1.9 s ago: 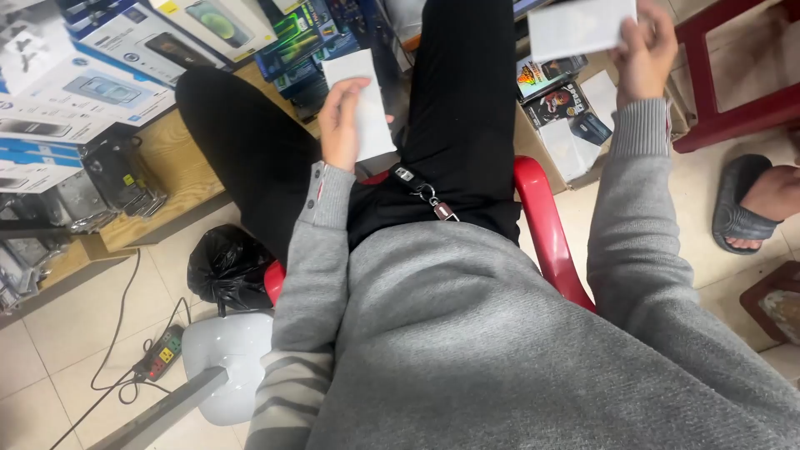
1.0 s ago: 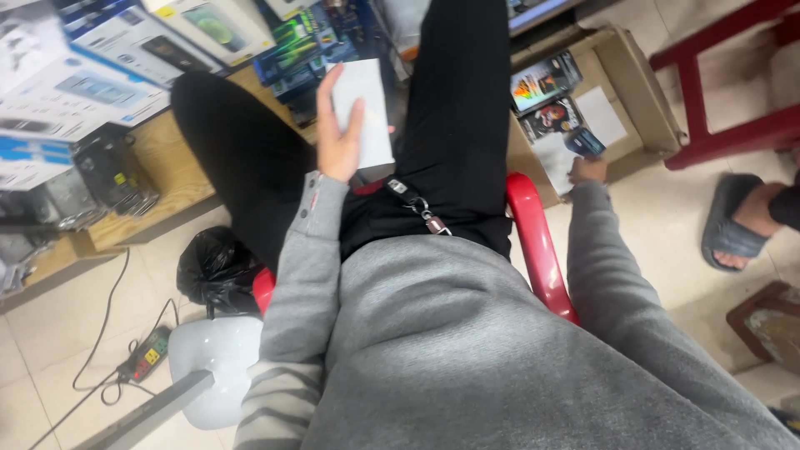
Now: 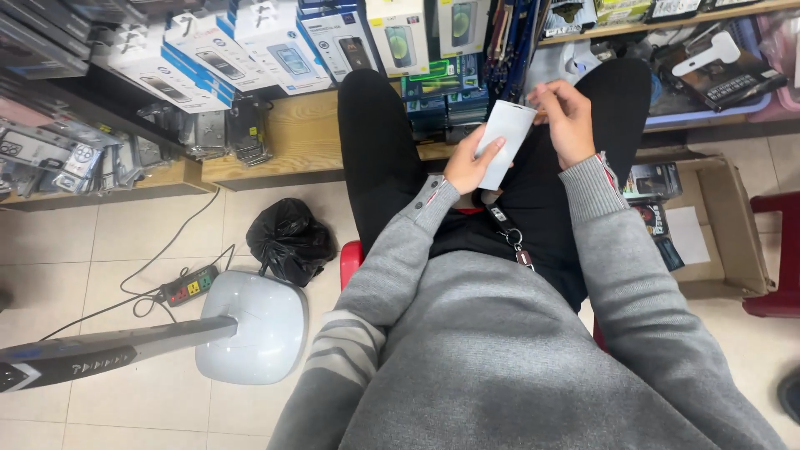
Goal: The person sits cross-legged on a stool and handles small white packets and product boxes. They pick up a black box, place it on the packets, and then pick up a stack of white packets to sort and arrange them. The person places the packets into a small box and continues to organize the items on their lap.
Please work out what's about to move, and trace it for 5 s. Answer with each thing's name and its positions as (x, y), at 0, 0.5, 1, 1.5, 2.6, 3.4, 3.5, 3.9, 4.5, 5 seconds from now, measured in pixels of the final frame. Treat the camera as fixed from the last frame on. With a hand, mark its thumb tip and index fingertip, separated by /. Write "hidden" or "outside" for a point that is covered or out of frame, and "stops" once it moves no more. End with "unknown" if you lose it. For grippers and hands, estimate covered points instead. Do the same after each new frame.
white paper sleeve: (502, 144) (503, 143) (503, 144) (488, 140) (484, 149) (495, 152) (493, 151) (492, 151) (492, 148) (486, 147)
black screen protector with gold print: hidden hidden (527, 88) (553, 78) (503, 89) (521, 97) (518, 95) (520, 92) (515, 93) (507, 84)
left hand: (502, 140)/(505, 127) (513, 140)/(514, 129) (503, 138)/(506, 125) (482, 130)/(483, 126) (478, 121)/(483, 114) (495, 127)/(498, 115) (488, 127)/(495, 120) (487, 126)/(489, 134) (485, 124)/(491, 115) (481, 119)/(483, 110)
right hand: (538, 86)/(532, 100) (520, 99)/(518, 109) (527, 95)/(519, 89) (589, 67)/(582, 78) (487, 129)/(470, 111) (524, 92)/(527, 55) (507, 110)/(507, 70) (500, 126)/(481, 107) (522, 96)/(536, 51) (505, 116)/(489, 106)

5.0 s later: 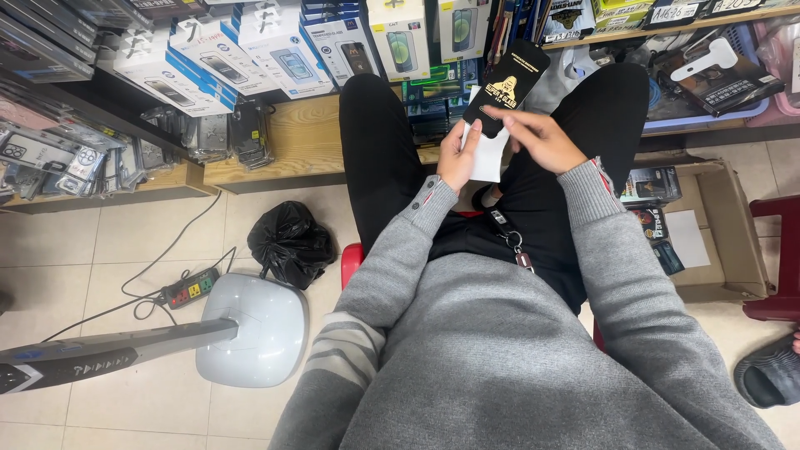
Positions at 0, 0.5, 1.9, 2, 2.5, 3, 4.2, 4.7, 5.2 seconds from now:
black screen protector with gold print: (506, 87) (514, 95) (521, 102) (521, 102) (521, 100) (518, 98) (512, 95) (557, 75) (568, 65)
left hand: (481, 122)/(483, 113) (489, 124)/(494, 120) (492, 133)/(499, 123) (489, 132)/(498, 125) (491, 129)/(495, 117) (493, 127)/(498, 120) (484, 126)/(490, 123) (487, 129)/(493, 126) (492, 132)/(497, 132)
right hand: (505, 119)/(489, 109) (540, 89)/(555, 51) (533, 91)/(546, 54) (522, 101)/(525, 64) (498, 123)/(480, 112) (552, 79)/(567, 45) (541, 89)/(567, 54) (561, 80)/(559, 83) (568, 75)/(566, 65)

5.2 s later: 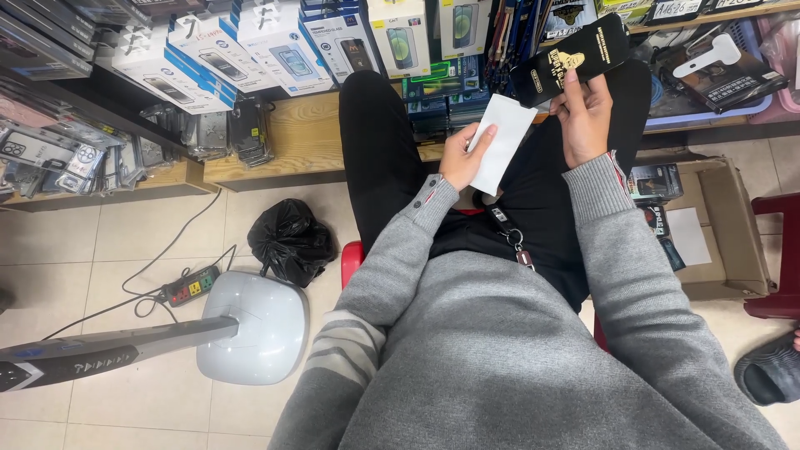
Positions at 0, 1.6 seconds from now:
black screen protector with gold print: (570, 61) (509, 90)
right hand: (569, 72)/(568, 62) (512, 115)/(520, 79)

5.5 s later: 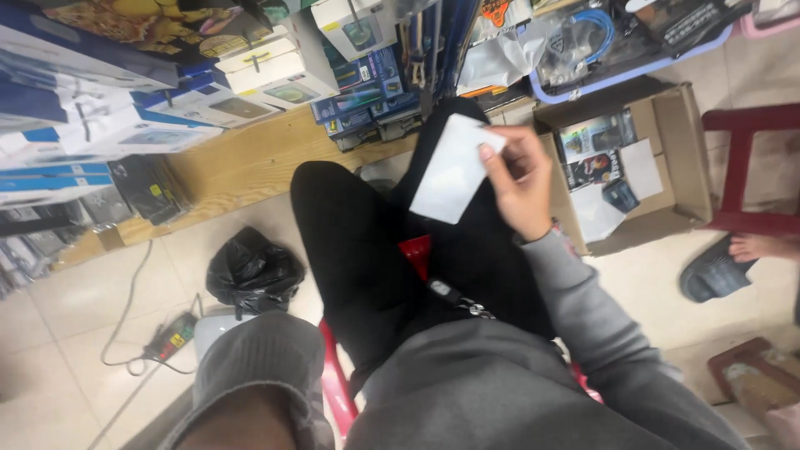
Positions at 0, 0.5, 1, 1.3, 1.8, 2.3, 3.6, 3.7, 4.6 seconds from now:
white paper sleeve: (455, 169) (486, 152) (521, 145) (574, 184) (579, 153) (588, 149) (611, 178) (616, 178) hidden
stack of white packets: (596, 215) (596, 215) (596, 215) (596, 215) (596, 215) (605, 189) (734, 96) (746, 95) (717, 83)
right hand: (482, 146)/(484, 130) (515, 130)/(522, 113) (554, 125)/(561, 111) (612, 157)/(618, 142) (590, 210)/(605, 206) (576, 220)/(605, 205) (620, 174)/(628, 157) (622, 172)/(629, 159) (588, 182)/(555, 176)

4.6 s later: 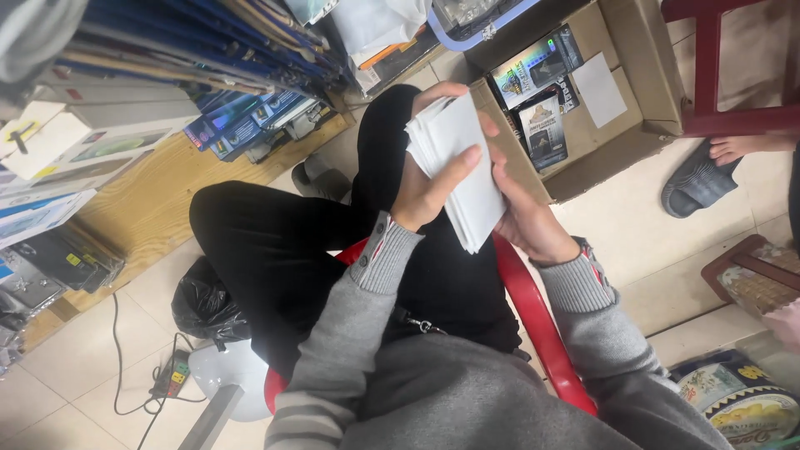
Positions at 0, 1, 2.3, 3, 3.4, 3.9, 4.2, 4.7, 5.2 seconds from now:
stack of white packets: (458, 169) (483, 87) outside outside outside outside outside outside outside
small shiny anti-static product box: (544, 131) (564, 112) (324, 286) (315, 297) (307, 291) (381, 304) (390, 338) stops
fanned bunch of white packets: hidden hidden hidden hidden hidden hidden hidden (399, 163) (422, 132)
left hand: (478, 148)/(465, 93) (441, 111)/(461, 83) (205, 214)/(214, 178) (174, 242)/(171, 202) (175, 233)/(171, 189) (182, 214)/(231, 157) (310, 205)/(350, 168) (297, 193)/(331, 161) (298, 186)/(320, 156)
right hand: (497, 164)/(467, 157) (538, 135)/(590, 111) (362, 307)/(347, 221) (361, 311)/(335, 230) (353, 307)/(329, 230) (419, 333)/(395, 257) (365, 231)/(390, 200) (408, 156)/(419, 157) (408, 168)/(429, 126)

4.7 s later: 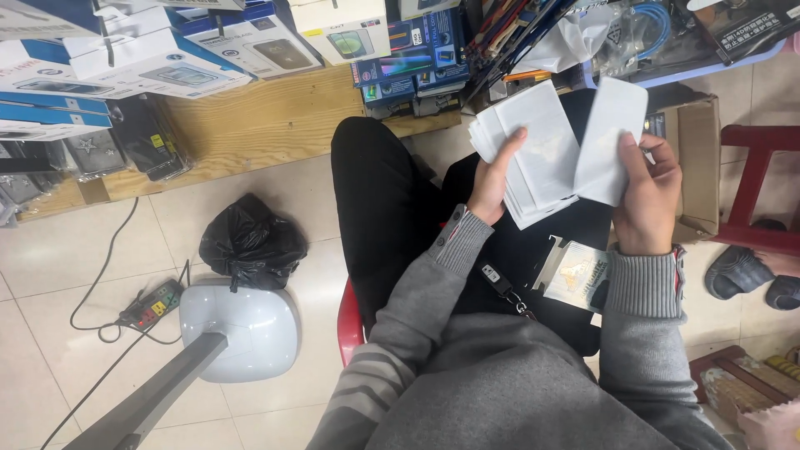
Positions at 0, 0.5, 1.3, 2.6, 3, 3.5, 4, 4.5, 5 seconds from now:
stack of white packets: (529, 153) (523, 148) (528, 152) (517, 150) (509, 152) (515, 144) (517, 148) (513, 153) (523, 150)
fanned bunch of white packets: (610, 140) (677, 113) (624, 118) (637, 137) (582, 153) (638, 133) (628, 130) (573, 160) (631, 132)
left hand: (522, 132)/(524, 126) (511, 130)/(510, 120) (518, 131)/(519, 120) (501, 121)/(505, 113) (518, 132)/(514, 124) (505, 121)/(500, 110) (508, 125)/(517, 112) (529, 138)/(529, 119) (525, 131)/(524, 114)
right hand: (628, 135)/(633, 140) (648, 138)/(679, 112) (635, 141)/(669, 128) (643, 136)/(642, 116) (579, 142)/(586, 140) (650, 134)/(647, 115) (633, 134)/(633, 115) (576, 153)/(575, 134) (643, 133)/(637, 114)

